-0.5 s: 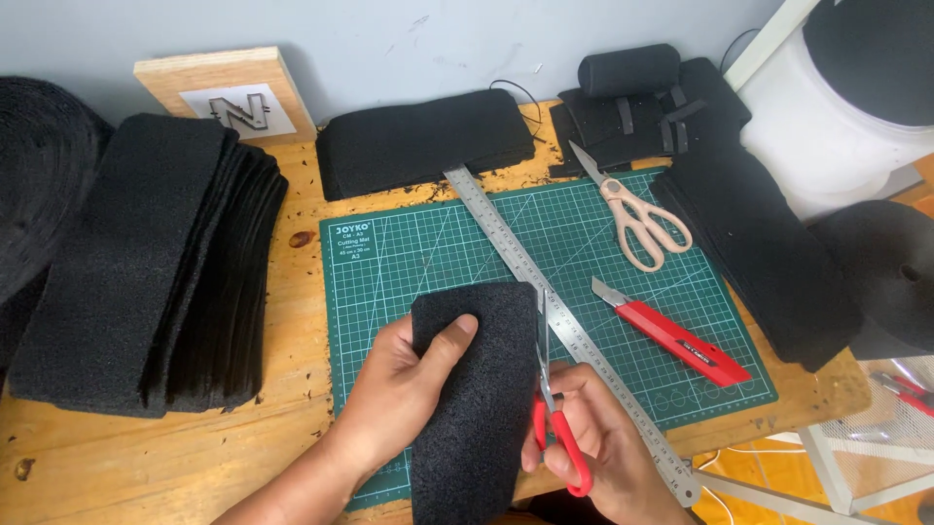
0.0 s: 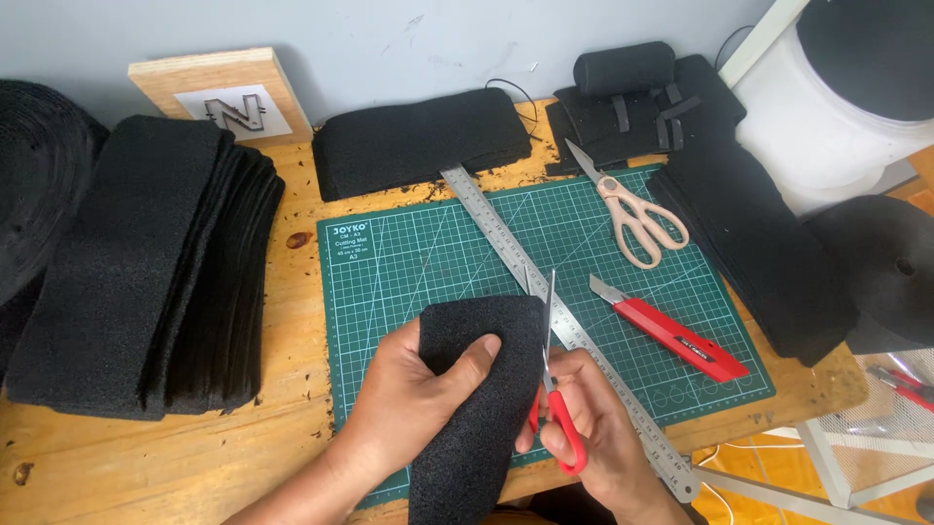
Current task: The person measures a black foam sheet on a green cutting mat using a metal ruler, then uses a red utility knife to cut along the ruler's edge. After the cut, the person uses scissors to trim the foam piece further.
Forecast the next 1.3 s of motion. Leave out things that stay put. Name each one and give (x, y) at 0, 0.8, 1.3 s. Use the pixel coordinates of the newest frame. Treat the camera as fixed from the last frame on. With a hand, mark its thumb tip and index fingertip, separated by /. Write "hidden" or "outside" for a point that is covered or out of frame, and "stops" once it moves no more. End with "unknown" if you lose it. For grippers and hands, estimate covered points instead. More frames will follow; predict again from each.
right hand: (550, 437)/(541, 382) (537, 420)/(538, 372) (538, 417)/(538, 371)

